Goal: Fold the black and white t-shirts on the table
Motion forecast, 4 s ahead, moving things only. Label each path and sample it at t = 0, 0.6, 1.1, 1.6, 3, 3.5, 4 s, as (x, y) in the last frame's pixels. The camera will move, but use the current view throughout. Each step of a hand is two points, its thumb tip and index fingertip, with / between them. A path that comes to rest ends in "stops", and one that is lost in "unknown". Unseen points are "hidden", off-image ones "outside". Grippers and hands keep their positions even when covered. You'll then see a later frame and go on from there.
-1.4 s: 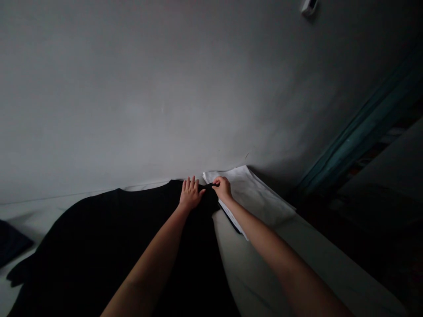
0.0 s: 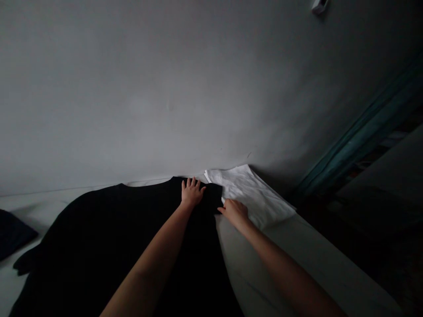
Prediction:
black t-shirt: (122, 251) (137, 265) (135, 280) (149, 273) (141, 276) (134, 284) outside
left hand: (205, 187)/(200, 181) (199, 183)/(199, 177) (55, 217)/(64, 209) (71, 222)/(66, 221) (99, 205)/(101, 197) (123, 203)/(122, 189) (109, 276)/(118, 245)
right hand: (221, 209)/(224, 207) (208, 200)/(201, 196) (101, 214)/(105, 206) (86, 214)/(104, 199) (108, 209)/(121, 194) (160, 200)/(169, 187) (154, 249)/(163, 225)

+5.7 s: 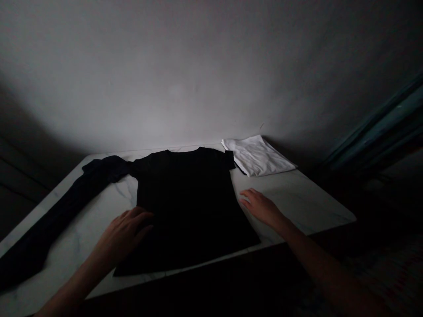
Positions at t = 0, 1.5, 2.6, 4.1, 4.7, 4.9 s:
black t-shirt: (185, 203) (182, 198) (181, 201) (198, 206) (200, 208) (192, 209)
right hand: (242, 199)/(240, 198) (217, 203)/(210, 188) (134, 168)/(128, 162) (179, 154)/(179, 155) (177, 160)/(176, 156) (178, 160)/(174, 157)

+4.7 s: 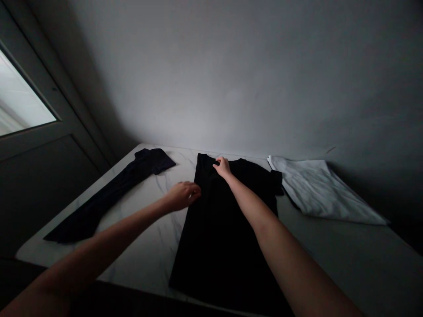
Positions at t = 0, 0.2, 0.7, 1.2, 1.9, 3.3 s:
black t-shirt: (228, 225) (221, 223) (222, 213) (221, 216) (222, 218) (237, 220)
left hand: (198, 195)/(200, 195) (198, 159)/(201, 158) (202, 155)/(203, 155) (204, 154)/(205, 155) (207, 160)/(209, 157) (184, 285)/(194, 245)
right hand: (215, 165)/(214, 161) (215, 166)/(212, 162) (218, 166)/(212, 163) (220, 164)/(215, 164) (208, 170)/(208, 164) (184, 298)/(188, 255)

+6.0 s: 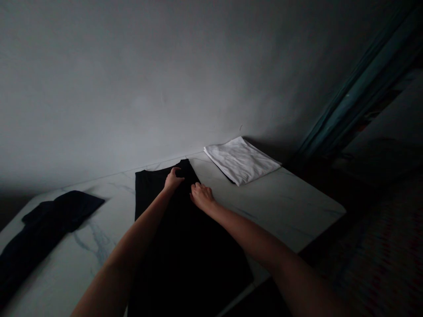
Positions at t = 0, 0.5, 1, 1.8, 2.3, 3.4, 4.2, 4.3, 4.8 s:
black t-shirt: (180, 233) (181, 232) (183, 220) (178, 222) (177, 222) (181, 226) (179, 225) (181, 223) (179, 219)
left hand: (182, 179)/(179, 169) (175, 181)/(178, 173) (186, 160)/(184, 159) (174, 170)/(169, 170) (164, 179)/(167, 177) (167, 179)/(167, 175) (168, 179)/(175, 174) (175, 183)/(180, 176) (182, 194)/(183, 182)
right hand: (193, 192)/(193, 191) (188, 188)/(190, 190) (187, 176)/(188, 170) (189, 173)/(187, 167) (179, 170)/(179, 168) (176, 187)/(176, 183) (181, 182)/(177, 180) (182, 185)/(177, 178) (180, 169)/(179, 162)

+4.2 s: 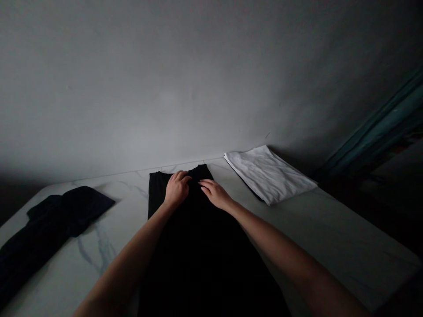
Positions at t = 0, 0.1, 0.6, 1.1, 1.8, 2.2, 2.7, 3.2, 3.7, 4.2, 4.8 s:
black t-shirt: (195, 242) (196, 239) (194, 233) (196, 248) (199, 248) (198, 256) (206, 263) (211, 260) (199, 266) (198, 264) (198, 269)
left hand: (186, 185)/(194, 180) (193, 191)/(199, 182) (200, 204)/(201, 189) (202, 195)/(204, 187) (244, 310)/(242, 290) (232, 306)/(246, 297) outside outside (208, 205)/(217, 199) (202, 194)/(206, 197) (198, 195)/(204, 197)
right hand: (201, 190)/(195, 187) (200, 193)/(195, 184) (198, 174)/(197, 167) (211, 200)/(208, 187) (254, 254)/(253, 248) outside/(257, 299) (285, 311)/(273, 299) (307, 314)/(306, 315) (285, 287)/(285, 289) outside outside

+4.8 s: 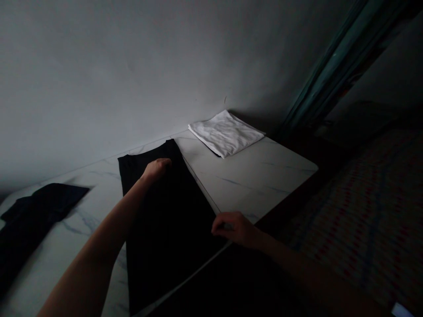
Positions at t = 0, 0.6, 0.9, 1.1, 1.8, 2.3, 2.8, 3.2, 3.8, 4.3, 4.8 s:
black t-shirt: (165, 213) (163, 212) (163, 216) (161, 211) (166, 205) (167, 205) (165, 206) (165, 213) (164, 213) (152, 190) (158, 173)
left hand: (164, 166)/(170, 167) (175, 178)/(185, 174) (190, 185)/(196, 173) (192, 192)/(197, 179) (155, 158)/(150, 157) (151, 158)/(149, 156) (157, 215)/(154, 194) (167, 298)/(163, 260) (141, 305)/(157, 281) (123, 219)/(129, 214) (125, 157)/(126, 154)
right hand: (213, 233)/(213, 235) (208, 233)/(203, 234) (188, 218)/(186, 199) (197, 253)/(191, 221) (172, 154)/(169, 152) (162, 160)/(166, 152) (177, 212)/(174, 189) (212, 264)/(197, 232) (225, 244)/(211, 245) (186, 177)/(184, 175) (169, 142)/(168, 139)

